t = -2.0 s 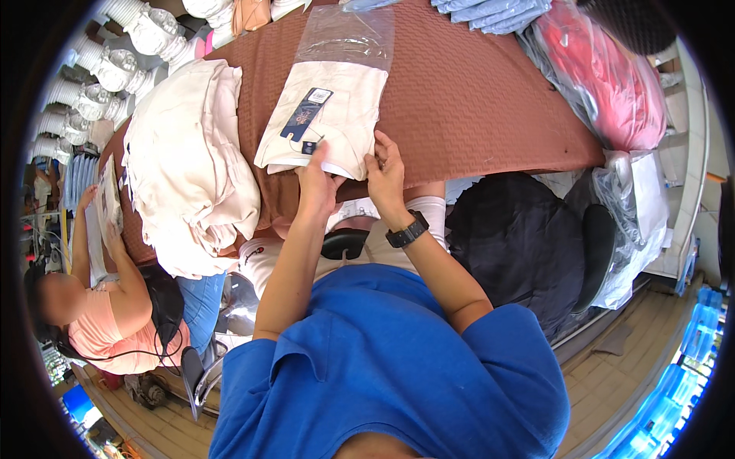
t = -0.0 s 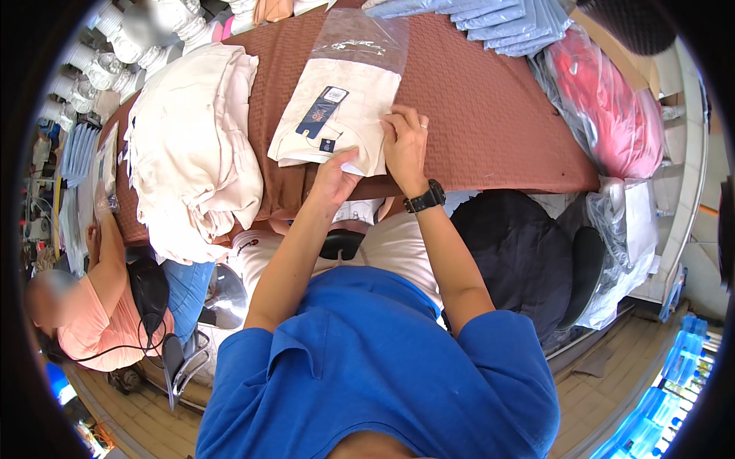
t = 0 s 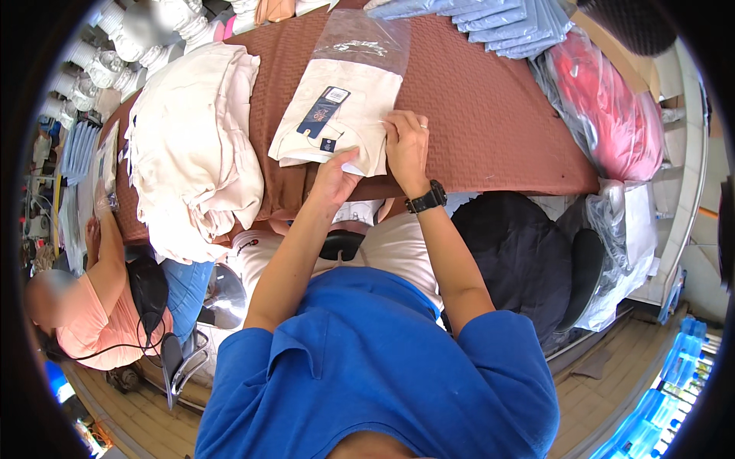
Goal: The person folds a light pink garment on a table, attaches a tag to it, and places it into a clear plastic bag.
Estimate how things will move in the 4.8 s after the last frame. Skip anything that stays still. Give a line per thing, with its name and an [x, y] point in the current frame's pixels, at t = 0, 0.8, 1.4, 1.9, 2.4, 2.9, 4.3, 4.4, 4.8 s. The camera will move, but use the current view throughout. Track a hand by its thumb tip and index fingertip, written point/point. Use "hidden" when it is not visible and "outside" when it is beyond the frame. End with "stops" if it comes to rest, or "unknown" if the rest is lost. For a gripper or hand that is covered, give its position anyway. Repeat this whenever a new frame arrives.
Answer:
folded light pink garment: [338, 116] [339, 107] [340, 106] [342, 106] [343, 105] [342, 106] [350, 89] [353, 88] [364, 101]
clear plastic bag: [354, 67] [360, 65] [358, 64] [359, 63] [358, 59] [355, 61] [344, 84] [344, 87] [346, 114]
left hand: [355, 147]/[362, 139] [307, 130]/[339, 117] [319, 117]/[343, 116] [329, 121]/[341, 126] [330, 121]/[341, 126] [318, 121]/[343, 120] [343, 114]/[346, 104] stops
right hand: [389, 127]/[388, 116] [359, 124]/[346, 108] [351, 117]/[344, 107] [348, 104]/[344, 97] [329, 101]/[329, 97] [319, 97]/[326, 87] [336, 137]/[322, 116] [333, 144]/[317, 121] [301, 189]/[279, 156]

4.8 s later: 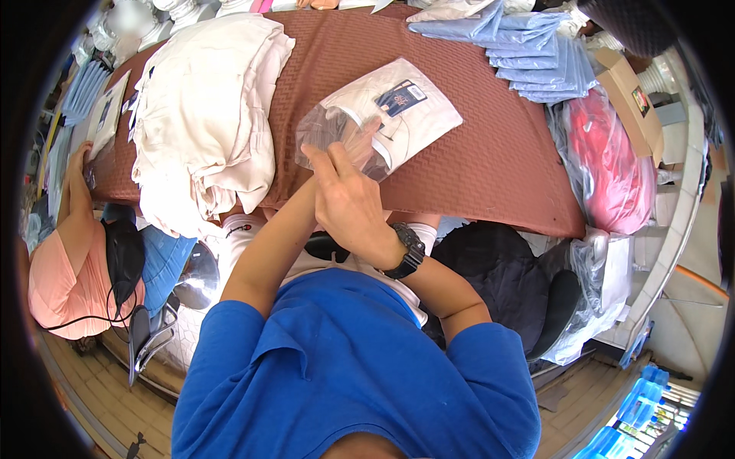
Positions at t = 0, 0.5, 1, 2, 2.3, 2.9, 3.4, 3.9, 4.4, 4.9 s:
folded light pink garment: [393, 110] [403, 90] [393, 110] [384, 113] [385, 113] [386, 114] [387, 116] [389, 114] stops
clear plastic bag: [379, 119] [398, 104] [380, 129] [368, 130] [368, 129] [369, 129] [371, 132] [371, 130] [372, 129] [376, 126]
left hand: [375, 117]/[376, 110] [383, 124]/[420, 105] [372, 157]/[388, 131] [373, 145]/[363, 107] [366, 135]/[354, 102] [371, 150]/[360, 113] [380, 178]/[397, 153] [390, 175]/[408, 154] [398, 182]/[415, 162] [371, 165]/[382, 136]
right hand: [326, 184]/[313, 145] [319, 215]/[321, 199] [403, 126]/[410, 107] [388, 75]/[404, 63] [375, 85]/[391, 61] [377, 197]/[386, 178] [386, 194]/[410, 177] [386, 194]/[405, 172] [385, 198]/[409, 177] [371, 179]/[373, 134]

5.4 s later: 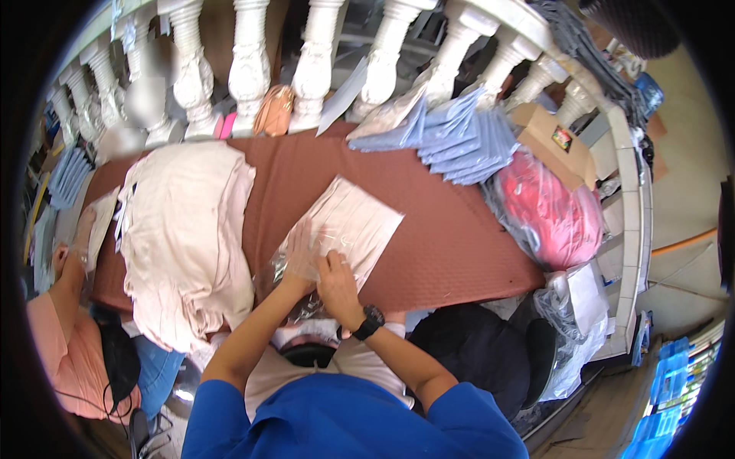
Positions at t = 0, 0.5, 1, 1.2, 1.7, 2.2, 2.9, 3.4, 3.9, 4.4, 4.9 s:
clear plastic bag: [333, 247] [335, 246] [333, 248] [334, 251] [329, 254] [335, 255] [332, 260] [331, 257] [330, 262] [325, 261] [332, 252]
left hand: [327, 257]/[323, 228] [332, 258]/[322, 228] [336, 248]/[315, 221] [340, 249]/[322, 221] [347, 241]/[349, 215] [356, 231]/[345, 205] [363, 234]/[352, 205] [367, 234]/[350, 200] [354, 245]/[345, 214] [278, 265]/[276, 243] [285, 244]/[283, 239]
right hand: [323, 274]/[320, 260] [310, 274]/[304, 258] [304, 271]/[298, 256] [305, 271]/[301, 258] [332, 224]/[331, 214] [354, 197]/[359, 180] [350, 179]/[356, 182] [358, 188]/[358, 177] [355, 191]/[349, 185] [380, 215]/[401, 197] [378, 241]/[395, 225]

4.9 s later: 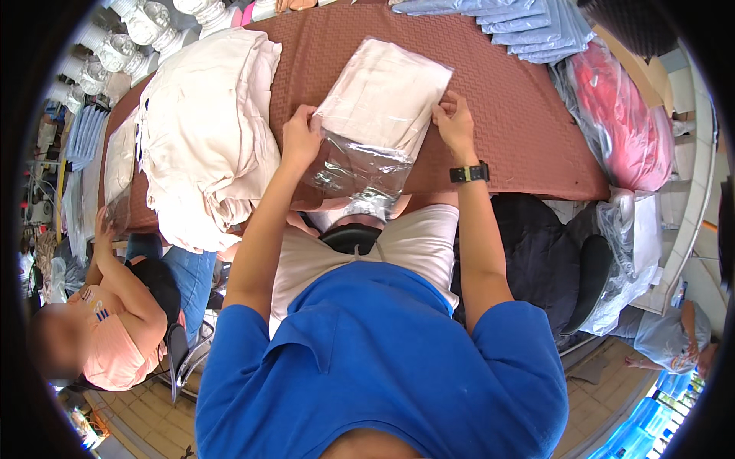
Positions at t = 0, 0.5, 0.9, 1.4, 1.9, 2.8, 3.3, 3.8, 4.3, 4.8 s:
folded light pink garment: [384, 98] [388, 102] [392, 101] [396, 107] [397, 105] [392, 99] [390, 93] stops
clear plastic bag: [374, 122] [387, 124] [391, 127] [398, 126] [399, 124] [394, 121] [391, 119] stops
left hand: [319, 117]/[316, 112] [343, 145]/[342, 135] [369, 156]/[372, 146] [381, 168]/[390, 159] [384, 170]/[394, 159] [399, 155]/[407, 144] [354, 150]/[364, 137] [338, 81]/[327, 88] [338, 138]/[343, 113] [351, 151]/[350, 146]
right hand: [429, 109]/[448, 93] [426, 155]/[444, 129] [445, 144]/[448, 127] [460, 139]/[462, 130] [461, 152]/[464, 144] [454, 140]/[453, 134] [444, 148]/[443, 141] [425, 99]/[438, 79] [424, 147]/[433, 126] [357, 179]/[359, 149]

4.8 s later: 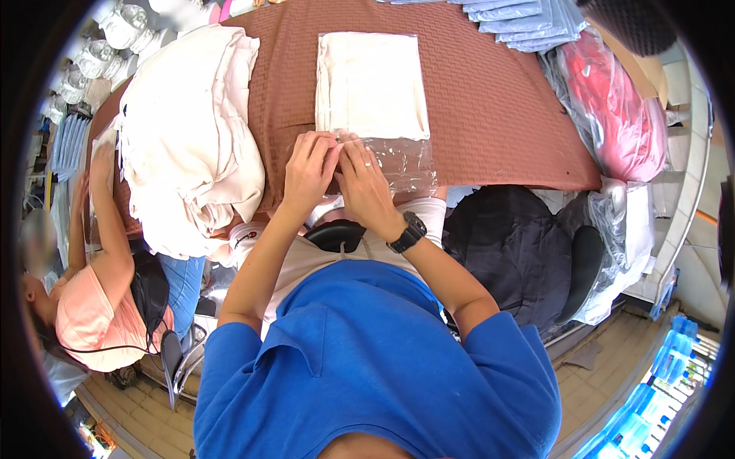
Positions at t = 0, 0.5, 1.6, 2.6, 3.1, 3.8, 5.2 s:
left hand: [335, 146]/[334, 142] [317, 132]/[311, 119] [323, 126]/[317, 129] [327, 147]/[324, 144] [331, 158]/[328, 156] [335, 170]/[334, 168] [315, 87]/[311, 70]
right hand: [343, 175]/[344, 144] [341, 147]/[340, 116] [345, 134]/[333, 110] [333, 139]/[325, 113] [329, 130]/[321, 106] [322, 128]/[315, 103] [390, 184]/[390, 168]

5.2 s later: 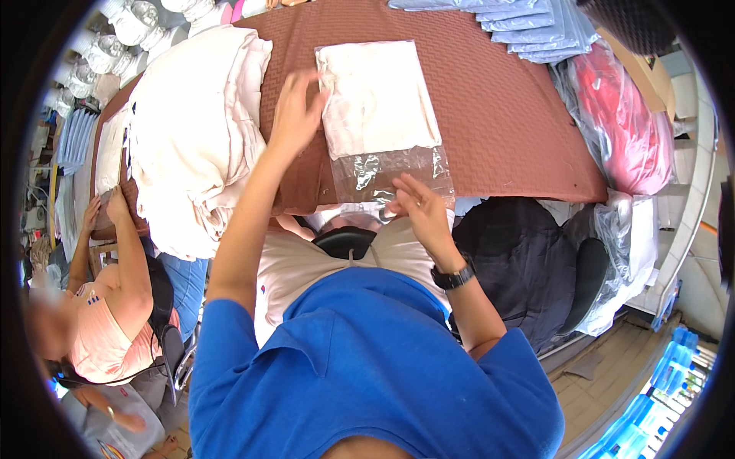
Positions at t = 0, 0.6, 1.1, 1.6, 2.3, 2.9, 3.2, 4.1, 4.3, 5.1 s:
folded light pink garment: [377, 99] [373, 127] [372, 146] [383, 138] [463, 123] [460, 123] [438, 113] [437, 105] [434, 99] [440, 97]
clear plastic bag: [384, 122] [396, 132] [390, 148] [397, 140] [247, 2] [293, 16] stops
left hand: [330, 92]/[325, 74] [322, 82]/[314, 87] [308, 110]/[311, 113] [309, 98]/[312, 101] [174, 35]/[163, 32] [356, 52]/[354, 26] [480, 175]/[476, 138] [479, 143]/[474, 109] [471, 122]/[463, 105] [437, 56]/[438, 56]
right hand: [402, 192]/[402, 176] [443, 144]/[445, 138] [438, 142]/[436, 141] [442, 147]/[442, 131] [510, 137]/[509, 127] [501, 137]/[501, 124] [498, 131]/[483, 131] [505, 121]/[484, 105] [488, 117]/[478, 103] [466, 120]/[467, 104]

